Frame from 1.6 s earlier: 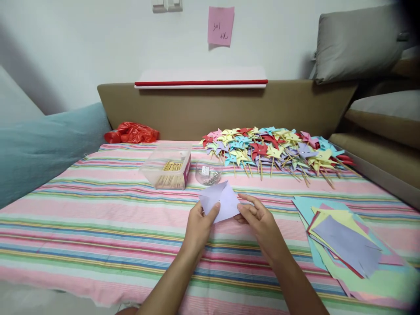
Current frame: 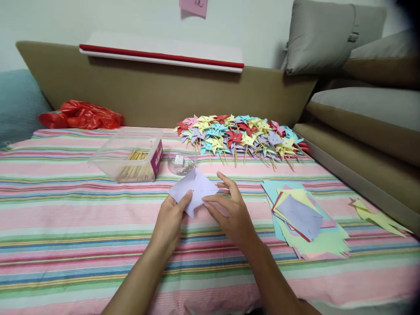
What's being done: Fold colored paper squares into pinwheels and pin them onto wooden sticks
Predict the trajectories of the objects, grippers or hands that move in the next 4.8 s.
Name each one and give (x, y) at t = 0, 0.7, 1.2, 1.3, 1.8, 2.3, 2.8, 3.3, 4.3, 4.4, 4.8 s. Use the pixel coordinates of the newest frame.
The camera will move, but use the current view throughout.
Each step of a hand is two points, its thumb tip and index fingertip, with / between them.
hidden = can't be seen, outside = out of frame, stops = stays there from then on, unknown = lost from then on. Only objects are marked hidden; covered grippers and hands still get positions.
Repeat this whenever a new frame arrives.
purple paper pinwheel: (195, 190) (199, 190) (201, 190) (201, 189) (202, 189) (206, 192) (211, 201) (217, 189) (211, 192) stops
left hand: (196, 189)/(194, 184) (208, 197)/(202, 190) (210, 197)/(205, 198) (209, 197)/(205, 201) (209, 197)/(206, 202) (211, 199)/(205, 203) (216, 209)/(209, 210) (216, 203)/(211, 193) (213, 199)/(209, 200) stops
right hand: (208, 204)/(203, 201) (213, 197)/(211, 197) (212, 199)/(212, 199) (212, 199)/(211, 199) (212, 199)/(211, 200) (214, 195)/(219, 185) (211, 205)/(209, 203) (219, 191)/(215, 192) (212, 195)/(209, 195) stops

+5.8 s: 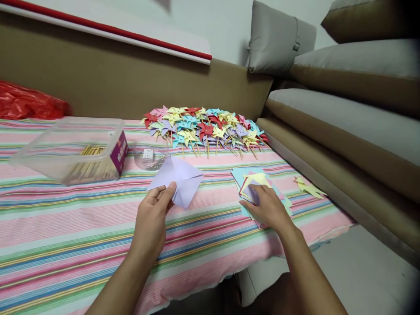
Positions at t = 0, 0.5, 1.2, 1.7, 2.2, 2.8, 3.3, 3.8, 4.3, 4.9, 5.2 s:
purple paper pinwheel: (177, 180) (175, 181) (178, 189) (166, 201) (180, 193) (173, 192) (172, 189) (179, 191) (180, 191) (188, 205) (187, 200)
left hand: (178, 184)/(175, 188) (177, 184)/(173, 187) (179, 191)/(177, 199) (162, 202)/(158, 216) (176, 196)/(177, 205) (173, 193)/(170, 200) (170, 194)/(170, 200) (179, 196)/(177, 202) (179, 196)/(175, 204) (183, 205)/(181, 210) (182, 204)/(181, 202)
right hand: (245, 199)/(250, 186) (271, 185)/(270, 178) (252, 198)/(252, 196) (203, 191)/(203, 185) (184, 198)/(184, 196) (181, 204)/(191, 178) (184, 203)/(180, 204) (185, 197)/(187, 201) (184, 198)/(187, 202) (185, 204)/(185, 205) (185, 201)/(185, 201)

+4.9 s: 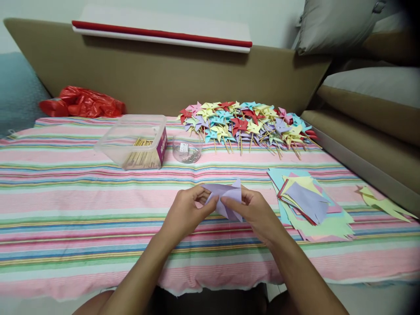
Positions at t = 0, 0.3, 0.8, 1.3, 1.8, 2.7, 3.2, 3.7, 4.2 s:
purple paper pinwheel: (224, 197) (223, 193) (226, 183) (232, 179) (218, 185) (205, 179) (216, 180) (219, 182) (219, 184)
left hand: (219, 197)/(217, 202) (219, 195)/(217, 193) (219, 195)/(219, 177) (226, 193)/(219, 185) (214, 185)/(214, 186) (207, 180)/(208, 183) (214, 186)/(216, 187) (218, 189)/(215, 193) (216, 187)/(209, 202)
right hand: (223, 196)/(221, 197) (222, 193)/(221, 193) (226, 186)/(223, 182) (230, 182)/(227, 177) (218, 188)/(216, 183) (220, 193)/(216, 192) (221, 190)/(220, 189) (222, 191)/(221, 194) (222, 191)/(237, 174)

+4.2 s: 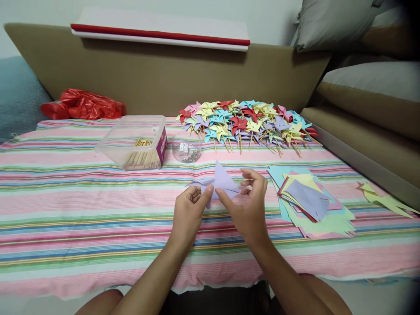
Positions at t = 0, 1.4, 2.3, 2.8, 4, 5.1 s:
purple paper pinwheel: (218, 183) (220, 184) (213, 185) (209, 182) (217, 183) (214, 182)
left hand: (216, 186)/(208, 201) (221, 187)/(220, 190) (212, 184)/(212, 189) (208, 181)/(208, 186) (218, 188)/(217, 194) (217, 185)/(212, 195)
right hand: (221, 189)/(236, 172) (223, 185)/(218, 181) (215, 188)/(213, 183) (218, 187)/(222, 181) (223, 188)/(224, 190) (220, 188)/(218, 184)

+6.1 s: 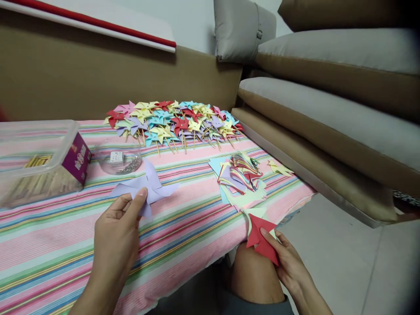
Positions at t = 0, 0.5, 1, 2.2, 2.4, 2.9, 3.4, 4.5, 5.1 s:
purple paper pinwheel: (146, 189) (145, 187) (144, 183) (141, 183) (138, 183) (139, 183) (137, 183) (138, 184) (136, 187)
red paper square: (262, 238) (311, 211) hidden hidden hidden (249, 164) hidden hidden hidden
pale green paper square: (253, 215) (311, 189) hidden hidden hidden (233, 164) hidden (248, 150) (234, 163)
left hand: (149, 190)/(143, 196) (148, 189)/(142, 194) (147, 185)/(139, 192) (139, 185)/(136, 190) (136, 186)/(132, 191) (138, 186)/(132, 192) (137, 186)/(134, 193) (139, 186)/(135, 196) (136, 188)/(134, 202)
right hand: (262, 230)/(267, 227) (307, 203)/(313, 203) (245, 152)/(244, 154) (238, 151)/(232, 151) (233, 164)/(230, 161) (231, 176)/(230, 166) (250, 151)/(253, 144) (252, 149)/(253, 148) (235, 166)/(234, 163)

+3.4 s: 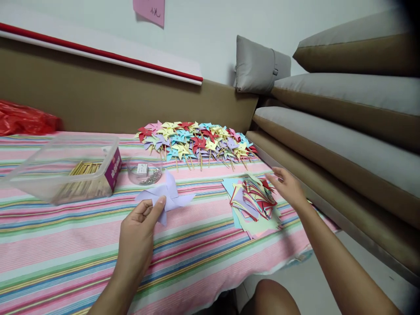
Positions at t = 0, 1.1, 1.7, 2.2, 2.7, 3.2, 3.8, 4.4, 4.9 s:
purple paper pinwheel: (165, 196) (166, 197) (164, 199) (163, 199) (160, 197) (102, 192) (93, 190) (99, 187) (99, 187)
pale green paper square: hidden (264, 173) (249, 184) hidden hidden hidden hidden hidden hidden
left hand: (166, 199)/(161, 205) (167, 200)/(161, 208) (164, 201)/(160, 213) (163, 200)/(160, 210) (161, 198)/(159, 207) (98, 192)/(100, 199) (91, 190)/(95, 198) (97, 189)/(102, 196) (98, 187)/(102, 197)
right hand: (266, 175)/(269, 168) (268, 172)/(269, 171) (250, 187)/(249, 185) (272, 170)/(267, 173) (266, 160)/(257, 159) (168, 167)/(165, 169) (146, 176)/(148, 171) (145, 176)/(147, 171) (144, 167)/(144, 166)

